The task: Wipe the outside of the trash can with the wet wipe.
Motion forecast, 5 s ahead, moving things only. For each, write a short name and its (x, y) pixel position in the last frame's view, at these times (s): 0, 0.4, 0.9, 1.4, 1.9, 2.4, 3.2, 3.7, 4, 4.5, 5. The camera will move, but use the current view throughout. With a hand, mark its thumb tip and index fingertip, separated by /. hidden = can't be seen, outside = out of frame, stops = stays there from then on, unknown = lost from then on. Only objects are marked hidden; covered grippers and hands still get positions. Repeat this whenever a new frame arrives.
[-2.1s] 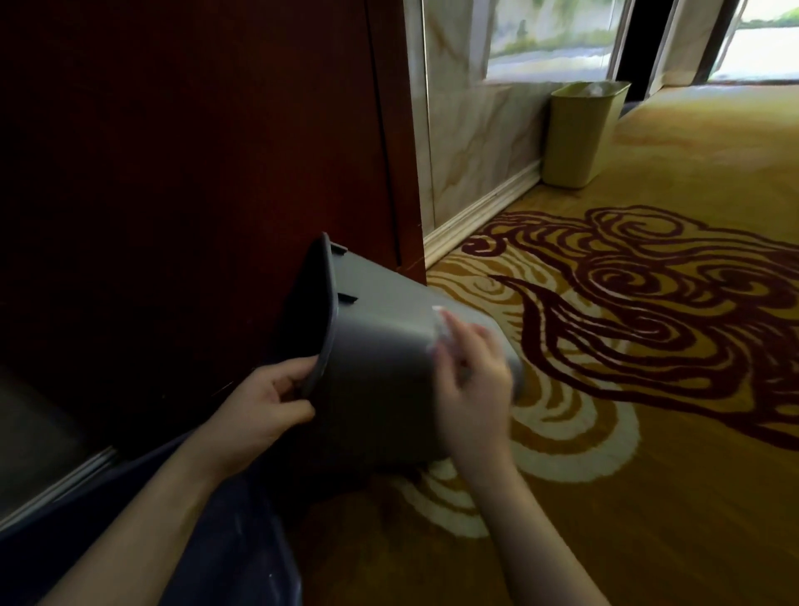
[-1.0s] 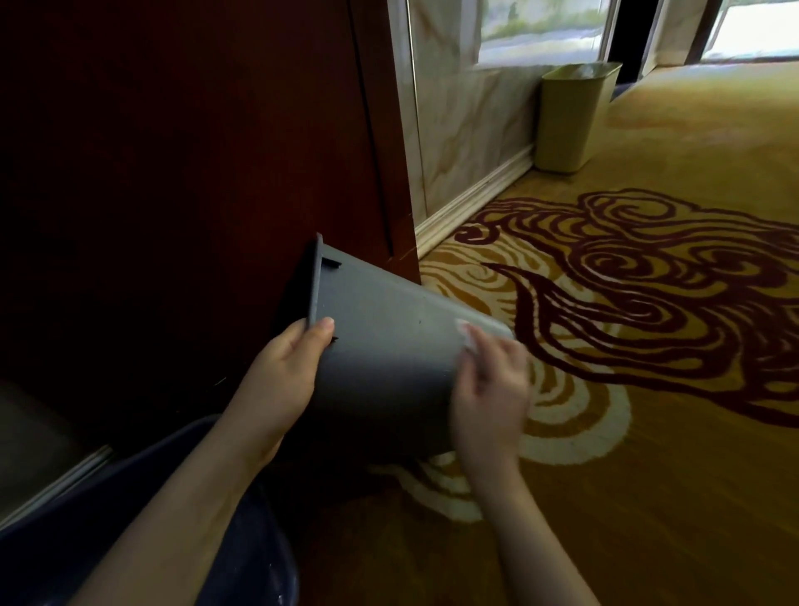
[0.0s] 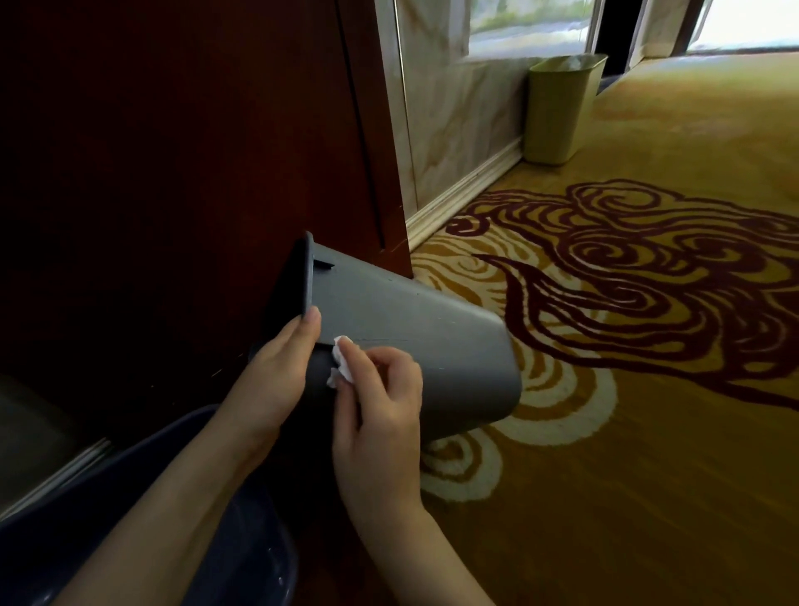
gray plastic trash can: (387, 350) (389, 348) (384, 345) (391, 346) (391, 345) (398, 345) (403, 341) (378, 349) (381, 355) (386, 382) (381, 385)
white wet wipe: (340, 361) (340, 338) (505, 348) (429, 362) (492, 329) (495, 382) (430, 345) (455, 308) (342, 323) (421, 350) (442, 326)
left hand: (313, 308)/(341, 312) (313, 309)/(343, 315) (319, 301)/(347, 307) (315, 303)/(335, 302) (322, 299)/(347, 304) (330, 290)/(352, 289) (341, 304)/(370, 310) (334, 324)/(365, 321) (330, 370)/(374, 368) (324, 295)/(357, 319) (322, 305)/(358, 319)
right hand: (341, 377)/(343, 337) (353, 357)/(343, 319) (509, 359)/(513, 334) (438, 375)/(438, 343) (502, 340)/(498, 324) (500, 395)/(502, 381) (436, 355)/(431, 334) (464, 316)/(460, 296) (340, 332)/(337, 308) (424, 366)/(419, 348) (452, 332)/(449, 306)

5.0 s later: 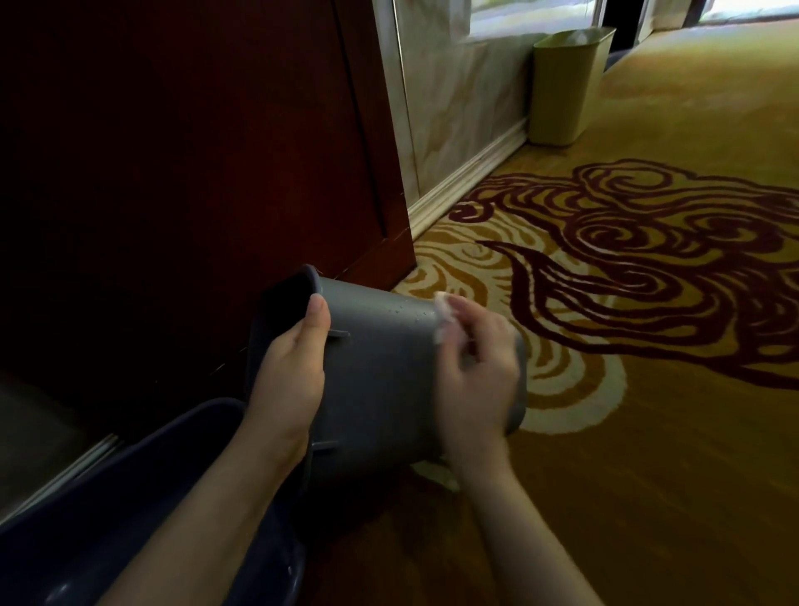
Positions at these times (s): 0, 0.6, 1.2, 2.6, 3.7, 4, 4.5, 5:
gray plastic trash can: (381, 377) (391, 387) (399, 403) (387, 377) (393, 390) (392, 385) (388, 380) (387, 375)
white wet wipe: (443, 315) (524, 339) (397, 352) (355, 330) (420, 373) (517, 385) (447, 392) (467, 441)
left hand: (317, 296)/(357, 310) (338, 315)/(385, 336) (336, 294)/(364, 322) (345, 347)/(379, 362) (313, 290)/(341, 312) (311, 282)/(339, 305) (301, 280)/(323, 302) (290, 278)/(307, 298)
right hand: (454, 321)/(451, 294) (537, 340)/(534, 326) (408, 371)/(400, 334) (367, 330)/(352, 314) (421, 379)/(420, 355) (521, 383)/(524, 372) (444, 400)/(444, 384) (469, 445)/(475, 432)

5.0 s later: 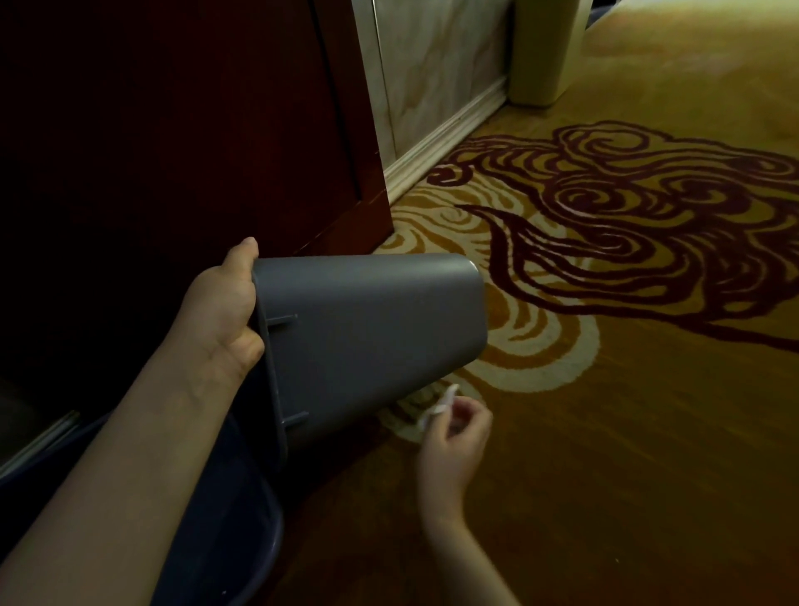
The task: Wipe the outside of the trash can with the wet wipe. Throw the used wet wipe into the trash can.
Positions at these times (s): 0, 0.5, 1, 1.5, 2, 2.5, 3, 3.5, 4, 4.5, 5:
gray plastic trash can: (362, 337) (359, 342) (350, 330) (327, 329) (341, 327) (331, 330) (335, 328) (330, 334) (326, 342) (327, 331) (284, 306)
white wet wipe: (446, 401) (484, 340) (491, 357) (398, 302) (449, 409) (420, 356) (377, 334) (335, 370) (428, 468) (428, 413) (329, 233)
left hand: (253, 235)/(273, 257) (288, 274)/(305, 284) (272, 347)/(302, 343) (258, 332)/(286, 324) (271, 342)/(303, 327) (262, 340)/(297, 326) (276, 335)/(306, 327) (288, 337)/(314, 335) (304, 354)/(333, 347) (247, 363)/(257, 367) (235, 355)/(245, 358)
right hand: (447, 404)/(454, 392) (485, 336)/(489, 335) (491, 360)/(492, 338) (403, 301)/(397, 283) (449, 403)/(455, 400) (424, 343)/(429, 331) (374, 337)/(374, 321) (341, 386)/(343, 350) (431, 459)/(429, 450) (432, 408)/(430, 395) (324, 229)/(320, 211)

